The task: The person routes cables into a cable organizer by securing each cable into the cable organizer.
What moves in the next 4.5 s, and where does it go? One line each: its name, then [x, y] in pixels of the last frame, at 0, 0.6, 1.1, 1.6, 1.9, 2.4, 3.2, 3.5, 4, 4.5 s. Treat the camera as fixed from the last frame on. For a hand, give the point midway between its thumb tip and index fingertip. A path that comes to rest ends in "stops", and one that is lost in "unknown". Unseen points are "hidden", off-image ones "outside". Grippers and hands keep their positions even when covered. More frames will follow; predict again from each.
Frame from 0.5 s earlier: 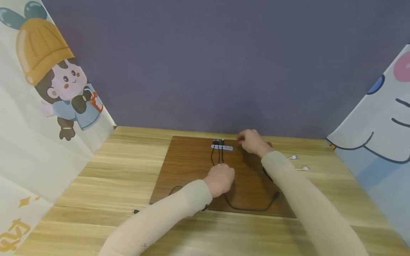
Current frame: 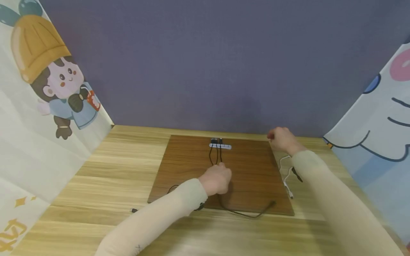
short white cable: [280, 168] [280, 168] [280, 168] [277, 166] [274, 165] [273, 163] [282, 142] [279, 140] [265, 147] [255, 151]
left hand: [224, 188] [224, 190] [224, 191] [224, 189] [224, 188] [224, 188] [229, 177] [230, 174] [247, 152] [247, 151]
right hand: [272, 140] [294, 152] [297, 159] [295, 158] [291, 154] [286, 145] [274, 131] [267, 132] [253, 135] [248, 137]

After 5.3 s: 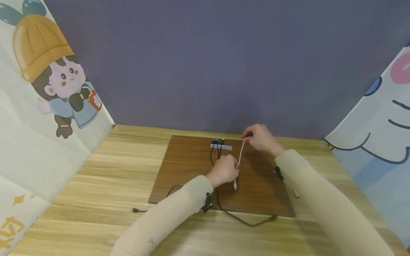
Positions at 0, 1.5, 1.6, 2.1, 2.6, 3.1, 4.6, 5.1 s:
short white cable: [238, 166] [228, 162] [228, 161] [225, 162] [224, 164] [225, 165] [230, 155] [225, 166]
left hand: [239, 173] [232, 175] [232, 175] [231, 174] [232, 178] [232, 181] [236, 175] [229, 189]
right hand: [246, 139] [228, 138] [228, 139] [226, 141] [226, 143] [227, 143] [245, 136] [268, 148]

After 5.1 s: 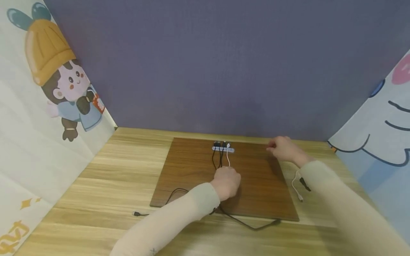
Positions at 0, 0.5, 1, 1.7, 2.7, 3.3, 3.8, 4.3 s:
short white cable: [229, 166] [237, 164] [241, 157] [235, 165] [247, 154] [248, 153] [253, 141] [253, 141]
short white cable: [293, 180] [293, 180] [293, 180] [291, 179] [284, 156] [274, 153] [263, 157] [255, 157]
left hand: [233, 188] [232, 187] [234, 182] [232, 187] [237, 180] [237, 180] [238, 174] [248, 156]
right hand: [269, 148] [287, 150] [301, 157] [308, 170] [291, 146] [274, 145] [262, 147] [253, 145]

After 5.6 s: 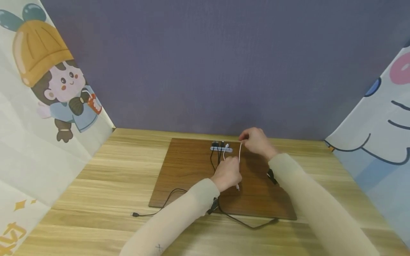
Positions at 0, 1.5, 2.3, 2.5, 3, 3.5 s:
short white cable: [239, 164] [233, 163] [231, 162] [231, 162] [230, 164] hidden
left hand: [240, 173] [240, 179] [240, 178] [240, 178] [238, 182] unknown
right hand: [243, 141] [231, 143] stops

